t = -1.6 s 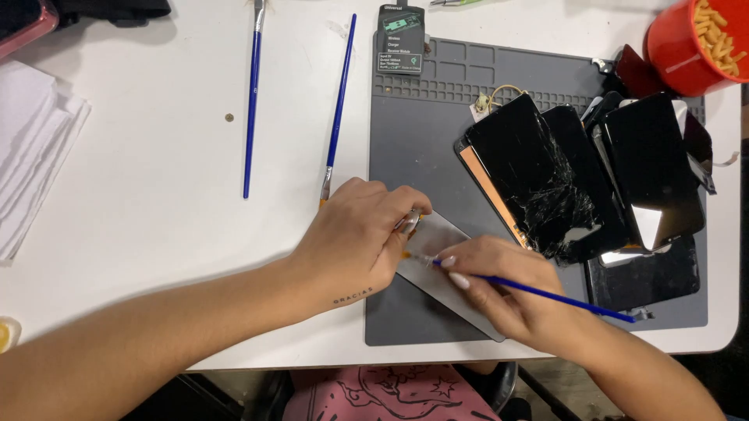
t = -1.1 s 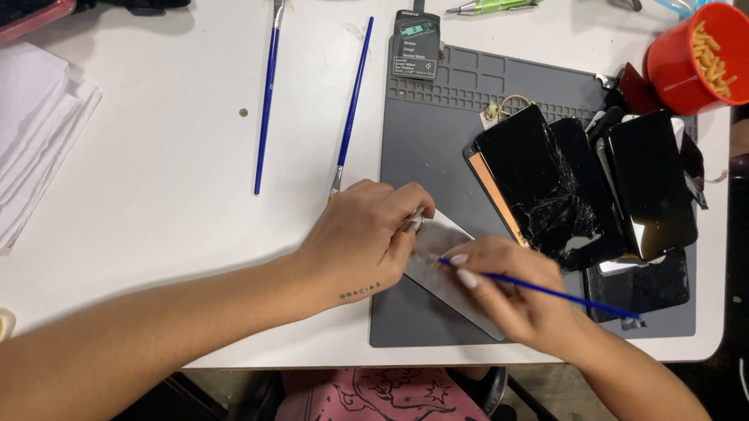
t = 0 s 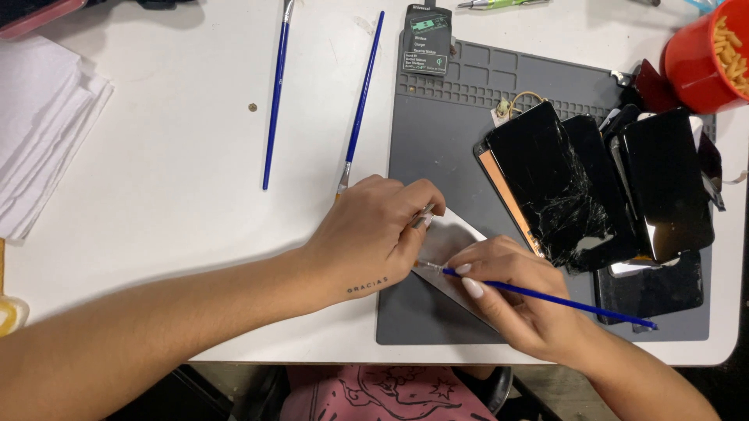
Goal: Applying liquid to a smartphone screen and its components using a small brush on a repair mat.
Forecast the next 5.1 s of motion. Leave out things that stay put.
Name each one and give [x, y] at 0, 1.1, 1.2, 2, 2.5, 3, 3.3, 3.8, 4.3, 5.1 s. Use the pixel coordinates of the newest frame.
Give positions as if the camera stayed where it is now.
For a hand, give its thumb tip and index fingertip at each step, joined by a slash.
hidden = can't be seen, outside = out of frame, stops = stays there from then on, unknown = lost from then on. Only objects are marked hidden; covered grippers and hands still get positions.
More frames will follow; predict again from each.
smartphone screen with silver back and orange flex cable: [454, 260] [461, 215] [455, 208] [490, 284] [438, 237] [415, 231] [418, 225] stops
small thin blue paintbrush: [536, 294] [624, 287] [628, 280] outside [739, 294] [596, 350] [579, 336] stops
left hand: [417, 219]/[436, 216] [398, 165]/[396, 154] [393, 188]/[386, 182] [510, 379]/[530, 318] [509, 287]/[521, 274] [458, 276]/[475, 281] [465, 277]/[473, 280] [484, 278]/[473, 270] [470, 265]/[459, 276] [469, 264]/[472, 259]
right hand: [474, 285]/[465, 278] [596, 274]/[556, 301] [598, 270]/[548, 299] [690, 262]/[600, 271] [707, 277]/[650, 263] [538, 313]/[537, 316] [531, 310]/[527, 308] [557, 311]/[549, 315] [531, 304]/[531, 310] [534, 293]/[533, 316]

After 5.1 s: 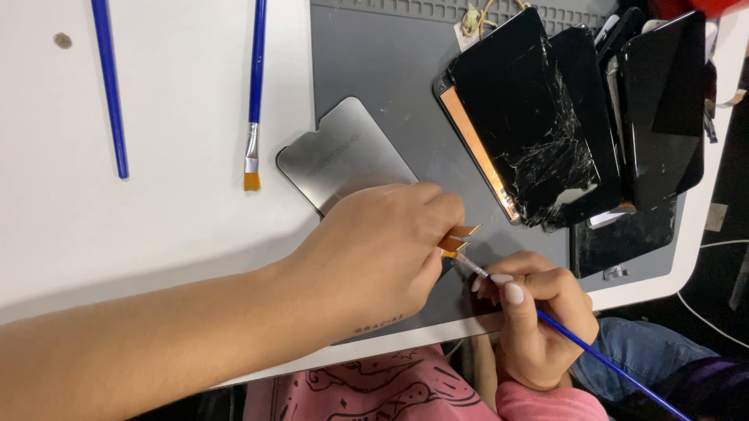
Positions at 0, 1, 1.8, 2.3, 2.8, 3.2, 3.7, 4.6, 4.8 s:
smartphone screen with silver back and orange flex cable: [367, 195] [371, 200] [378, 206] [370, 199] [410, 264] stops
small thin blue paintbrush: [566, 333] [571, 353] [549, 367] [622, 259] [520, 192] [570, 214] [592, 202] [537, 214] [533, 212]
left hand: [434, 246]/[436, 239] [431, 241]/[444, 238] [443, 235]/[464, 232] [431, 338]/[427, 277] [411, 376]/[415, 336] [411, 357]/[413, 342] [419, 360]/[426, 345] [427, 376]/[443, 280] [424, 377]/[441, 280]
right hand: [512, 281]/[510, 303] [495, 290]/[498, 311] [474, 319]/[489, 330] [503, 255]/[515, 253] [468, 246]/[463, 253] [481, 246]/[464, 244] [519, 219]/[497, 224] [490, 232]/[475, 235] [488, 230]/[474, 234]

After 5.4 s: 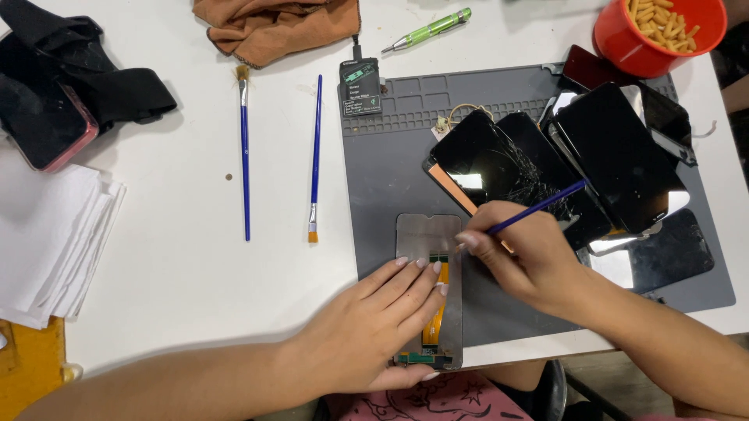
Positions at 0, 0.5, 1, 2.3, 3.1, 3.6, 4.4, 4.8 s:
smartphone screen with silver back and orange flex cable: [429, 292] [430, 284] [412, 238] [395, 232] [396, 230] [407, 242] [418, 252] [430, 258]
small thin blue paintbrush: [515, 219] [627, 224] [633, 284] [561, 292] [558, 297] [557, 272] [530, 212] [499, 221]
left hand: [437, 378]/[440, 292] [455, 325]/[454, 261] [438, 267]/[452, 271] [434, 279]/[417, 288] [436, 270]/[412, 289] [423, 240]/[438, 228] [476, 329]/[466, 301] [468, 308]/[453, 312]
right hand: [466, 237]/[467, 243] [543, 248]/[527, 258] [543, 287]/[528, 292] [476, 294]/[476, 293] [475, 299]/[479, 299] [481, 283]/[481, 285] [521, 230]/[523, 240] [504, 235]/[490, 204]

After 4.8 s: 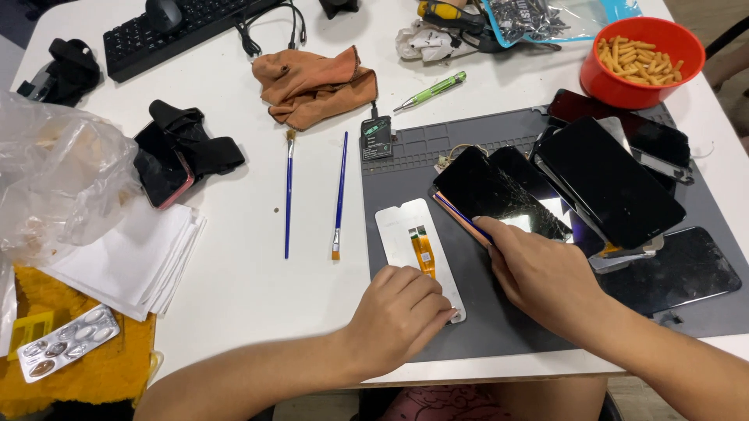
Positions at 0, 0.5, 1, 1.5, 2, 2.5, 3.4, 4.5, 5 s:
smartphone screen with silver back and orange flex cable: [420, 264] [430, 313] [517, 215] [562, 150] [431, 235] [411, 261] [418, 294] [417, 281] [417, 281]
small thin blue paintbrush: [486, 236] [469, 253] [455, 259] [440, 277] [312, 193] [303, 189] stops
blue paintbrush with flat orange bristles: [341, 195] [341, 195] [341, 195] [341, 195] [341, 195] [341, 195] [341, 195] [382, 186] [493, 233]
left hand: [453, 306]/[441, 310] [381, 328]/[393, 344] [428, 262]/[440, 241] [429, 269]/[407, 264] [306, 199]/[296, 206] [370, 227]/[372, 178] [412, 262]/[416, 266] [373, 228]/[359, 241] [416, 284]/[401, 266]
right hand: [496, 251]/[482, 224] [468, 269]/[464, 232] [528, 274]/[535, 277] [555, 245]/[552, 246] [487, 274]/[497, 287] [462, 301]/[476, 309] [441, 306]/[425, 291] [462, 270]/[449, 257] [489, 235]/[464, 241]

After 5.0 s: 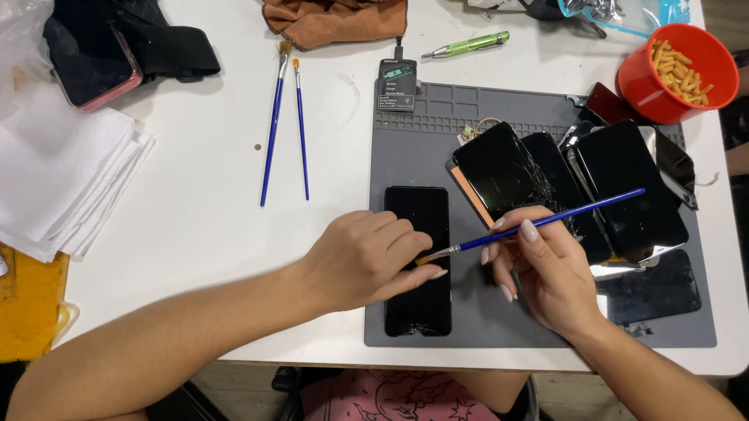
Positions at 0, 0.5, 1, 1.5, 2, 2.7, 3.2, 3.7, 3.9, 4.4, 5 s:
blue paintbrush with flat orange bristles: [530, 226] [611, 213] [485, 183] [518, 173] [497, 198] [483, 167] [476, 158] [489, 162] [502, 155] [546, 142] [532, 224]
left hand: [437, 268]/[423, 245] [455, 328]/[402, 320] [409, 340]/[409, 312] [400, 333]/[407, 308] [396, 327]/[410, 304] [394, 321]/[410, 301] [394, 317]/[408, 302] [388, 318]/[405, 299] [400, 318]/[405, 299] [411, 313]/[413, 298] [393, 316]/[407, 300]
right hand: [529, 227]/[495, 228] [557, 209]/[545, 205] [447, 209]/[441, 214] [452, 192]/[447, 195] [430, 199]/[426, 198] [422, 184]/[418, 184] [415, 184]/[416, 188] [431, 162]/[439, 167] [435, 162]/[445, 174] [467, 156]/[473, 169] [461, 210]/[480, 222]

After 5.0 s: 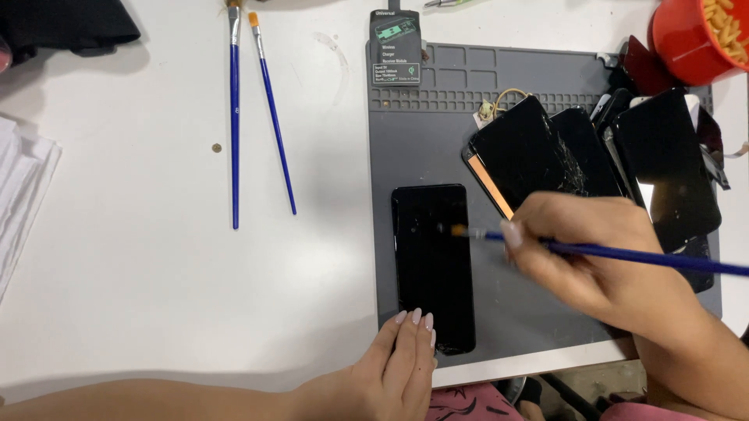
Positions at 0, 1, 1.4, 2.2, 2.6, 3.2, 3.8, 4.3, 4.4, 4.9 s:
blue paintbrush with flat orange bristles: [609, 253] [553, 275] [540, 298] [545, 339] [561, 328] [593, 323] [599, 288] [592, 297] [590, 333] [569, 383]
left hand: [420, 349]/[432, 325] [430, 352]/[415, 335] [418, 368]/[418, 353] [422, 350]/[415, 349] [417, 353]/[416, 351] [417, 350]/[412, 348] [416, 347]/[415, 348] [419, 352]/[411, 348] [419, 357]/[412, 350] [413, 352]/[406, 350]
right hand: [510, 231]/[532, 243] [466, 243]/[492, 263] [457, 264]/[478, 283] [454, 303]/[484, 321] [475, 286]/[498, 300] [497, 265]/[514, 287] [544, 257]/[560, 274] [527, 262]/[535, 278] [500, 281]/[521, 295] [480, 332]/[495, 339]

